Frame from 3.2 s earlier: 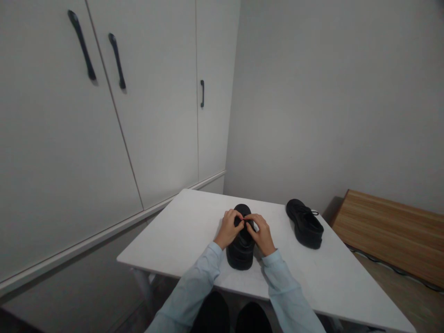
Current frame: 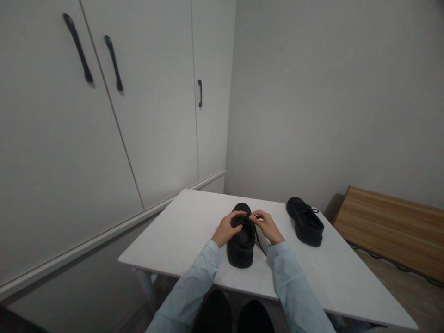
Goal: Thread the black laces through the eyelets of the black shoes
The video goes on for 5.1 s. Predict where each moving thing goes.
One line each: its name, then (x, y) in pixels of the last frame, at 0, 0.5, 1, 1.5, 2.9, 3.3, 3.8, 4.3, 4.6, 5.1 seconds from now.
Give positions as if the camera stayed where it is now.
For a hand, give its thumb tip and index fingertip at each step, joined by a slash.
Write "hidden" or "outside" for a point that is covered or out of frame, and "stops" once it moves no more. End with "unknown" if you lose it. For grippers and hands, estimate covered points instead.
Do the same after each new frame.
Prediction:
black shoelace: (249, 218) (250, 216) (250, 219) (251, 216) (255, 214) (254, 216) (258, 214) (244, 219) stops
left hand: (242, 227)/(246, 215) (240, 227)/(246, 215) (240, 228)/(245, 215) (241, 227)/(246, 215) (240, 228)/(246, 216) (241, 227)/(246, 216) (243, 223)/(245, 215) (240, 219)/(239, 218) (241, 218)/(240, 219) (244, 211)/(244, 213)
right hand: (250, 217)/(250, 218) (248, 212)/(250, 215) (250, 219)/(251, 219) (252, 212)/(253, 214) (260, 213)/(256, 210) (253, 218)/(251, 212) (266, 216)/(262, 205) (249, 227)/(246, 210) stops

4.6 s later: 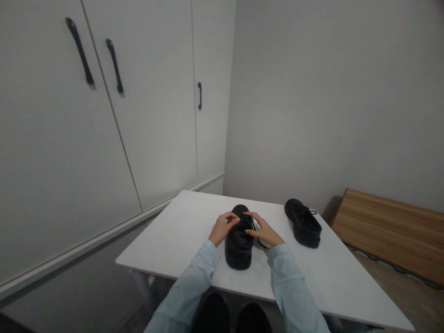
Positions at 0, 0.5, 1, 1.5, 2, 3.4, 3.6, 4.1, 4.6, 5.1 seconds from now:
left hand: (240, 219)/(238, 221) (242, 213)/(242, 215) (242, 216)/(242, 211) (240, 211)/(243, 207) (240, 208)/(243, 207) (231, 212)/(232, 216) (234, 215)/(236, 214) (235, 216)/(236, 219) (241, 228)/(241, 213) (240, 228)/(241, 214)
right hand: (246, 231)/(243, 214) (246, 231)/(244, 214) (246, 231)/(244, 214) (246, 231)/(244, 214) (246, 231)/(244, 214) (248, 226)/(250, 219) (251, 220)/(249, 220) (250, 219)/(250, 218) (249, 217)/(250, 219) (250, 213)/(250, 216)

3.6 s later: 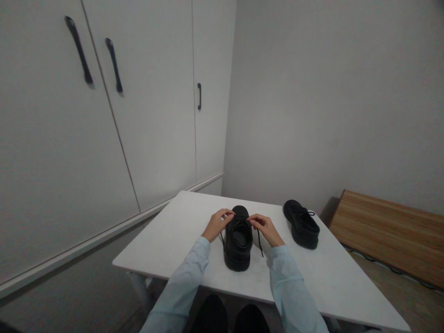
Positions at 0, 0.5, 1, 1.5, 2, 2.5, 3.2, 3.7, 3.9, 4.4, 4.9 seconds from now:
black shoelace: (241, 219) (243, 220) (248, 221) (249, 219) (249, 218) (249, 219) (251, 219) stops
left hand: (233, 216)/(235, 215) (234, 217)/(235, 220) (240, 229)/(240, 214) stops
right hand: (250, 221)/(248, 221) (249, 220)/(249, 219) (248, 218)/(249, 220) (249, 214)/(248, 217) (247, 217)/(248, 211) (249, 214)/(251, 211) (253, 215)/(253, 214) (251, 221)/(253, 220) (254, 220)/(255, 219) (261, 216)/(262, 216) (266, 213)/(267, 212)

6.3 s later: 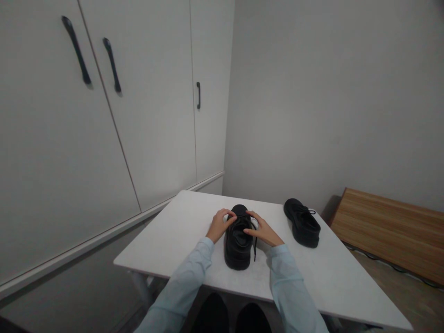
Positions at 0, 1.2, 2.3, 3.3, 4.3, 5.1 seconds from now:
black shoelace: (239, 219) (239, 218) (236, 216) (235, 217) (229, 213) (231, 217)
left hand: (236, 217)/(235, 217) (235, 216)/(234, 217) (235, 218)/(230, 212) (232, 220)/(233, 215) (221, 210)/(219, 208) (232, 222)/(231, 217)

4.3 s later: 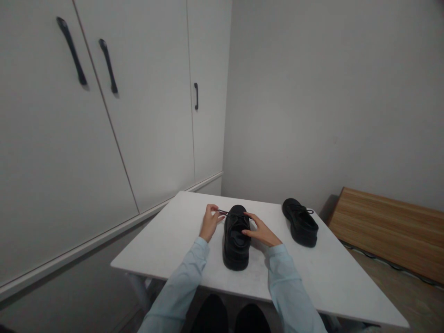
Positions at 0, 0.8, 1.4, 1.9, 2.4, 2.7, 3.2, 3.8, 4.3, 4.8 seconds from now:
black shoelace: (228, 214) (229, 218) (227, 213) (225, 211) (239, 217) (246, 219) (250, 221) stops
left hand: (220, 211)/(217, 209) (230, 222)/(229, 218) (221, 212)/(221, 213) (216, 209)/(216, 209) (222, 212)/(226, 224) (222, 210)/(227, 220) (233, 220)/(236, 212) (230, 216)/(237, 214) stops
right hand: (243, 232)/(243, 213) (243, 232)/(243, 213) (243, 232)/(243, 212) (244, 232)/(244, 213) (252, 215)/(247, 214) (252, 217)/(248, 215) (249, 218)/(248, 218) (248, 214)/(248, 217) stops

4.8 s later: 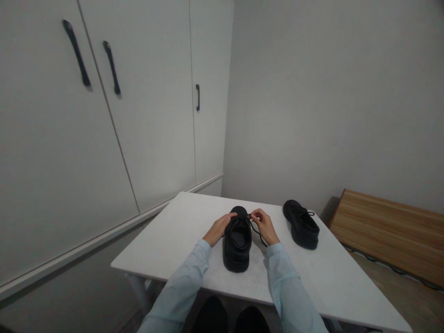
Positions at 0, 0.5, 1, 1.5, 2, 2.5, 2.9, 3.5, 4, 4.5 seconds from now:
left hand: (231, 217)/(238, 214) (235, 221)/(238, 215) (237, 226)/(238, 215) stops
right hand: (250, 215)/(251, 216) (252, 214)/(252, 214) (250, 219)/(249, 218) (252, 221)/(252, 220) (257, 220)/(258, 219) (262, 215)/(261, 215) (264, 212)/(264, 216) (253, 222)/(254, 224) (259, 217)/(260, 221) (267, 214)/(266, 218)

